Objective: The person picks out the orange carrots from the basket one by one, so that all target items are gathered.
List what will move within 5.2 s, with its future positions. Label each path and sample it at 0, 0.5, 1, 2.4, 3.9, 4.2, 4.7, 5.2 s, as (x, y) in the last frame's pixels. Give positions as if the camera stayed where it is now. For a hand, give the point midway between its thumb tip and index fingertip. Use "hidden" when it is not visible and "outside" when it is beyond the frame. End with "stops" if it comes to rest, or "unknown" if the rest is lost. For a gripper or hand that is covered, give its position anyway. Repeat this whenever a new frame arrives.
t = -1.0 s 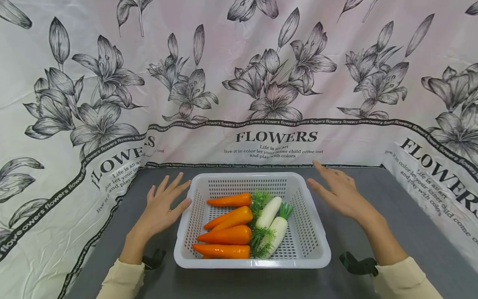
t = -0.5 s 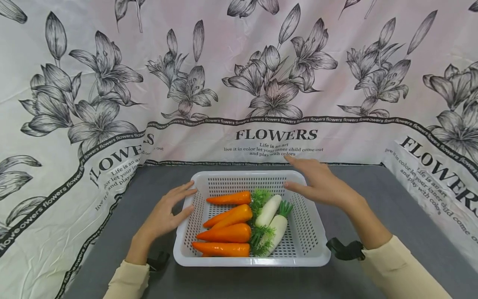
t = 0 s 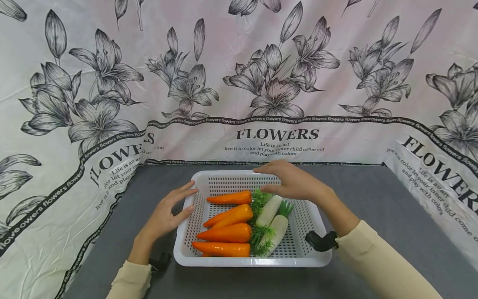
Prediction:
light orange carrot: (236, 216) (236, 216) (233, 218) (241, 192) (322, 179) (323, 185) stops
right hand: (261, 180) (243, 205) (241, 214) (257, 189) (332, 184) (332, 189) stops

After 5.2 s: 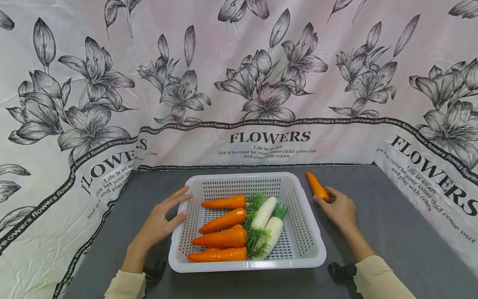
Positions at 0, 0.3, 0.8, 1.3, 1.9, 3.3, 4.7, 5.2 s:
right hand: (325, 191) (324, 191) (321, 191) (322, 191) (323, 191) (306, 156) (237, 197) (238, 203)

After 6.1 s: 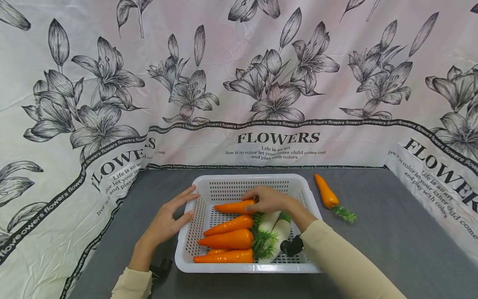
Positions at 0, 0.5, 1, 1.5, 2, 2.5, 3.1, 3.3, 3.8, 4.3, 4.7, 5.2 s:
orange carrot: (237, 207) (238, 207) (236, 204) (240, 189) (288, 165) (324, 165) (341, 182) (342, 186) (341, 188) (340, 189) stops
right hand: (247, 204) (246, 203) (245, 202) (251, 186) (296, 164) (331, 168) (346, 183) (346, 187) (346, 190) (344, 191) (347, 187) (335, 168)

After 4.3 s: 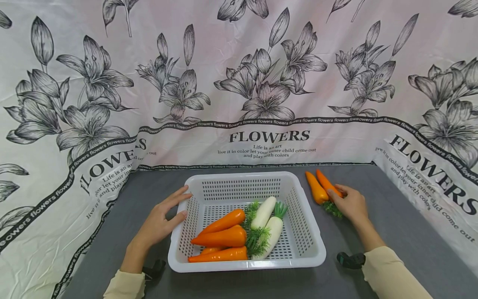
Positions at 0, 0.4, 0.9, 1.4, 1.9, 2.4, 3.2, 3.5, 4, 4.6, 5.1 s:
orange carrot: (226, 221) (226, 221) (226, 221) (226, 221) (226, 221) (226, 221) (226, 221) (225, 221) (223, 220) (224, 212) (222, 200)
right hand: (334, 187) (337, 183) (325, 164) (291, 154) (253, 177) (235, 203) (235, 214) (235, 215) (235, 215) (236, 209) (232, 199)

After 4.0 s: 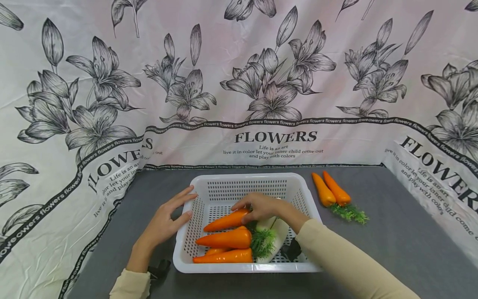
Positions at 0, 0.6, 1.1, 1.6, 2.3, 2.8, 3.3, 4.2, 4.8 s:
orange carrot: (229, 221) (230, 212) (227, 201) (227, 186) (232, 175) (252, 163) (285, 160) (334, 165) (347, 179)
right hand: (240, 215) (241, 210) (237, 200) (238, 188) (243, 177) (261, 164) (294, 161) (341, 168) (352, 181)

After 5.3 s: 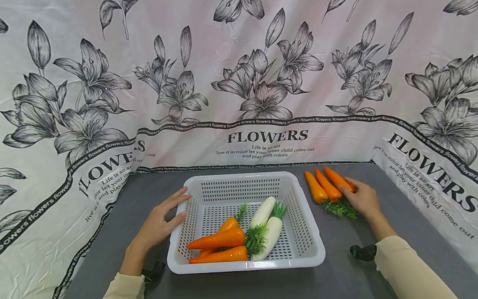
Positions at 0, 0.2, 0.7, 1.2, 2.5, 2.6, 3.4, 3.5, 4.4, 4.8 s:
right hand: (344, 181) (343, 182) (344, 182) (346, 182) (309, 154) (303, 154) (256, 177) (248, 187) (234, 232) (234, 235)

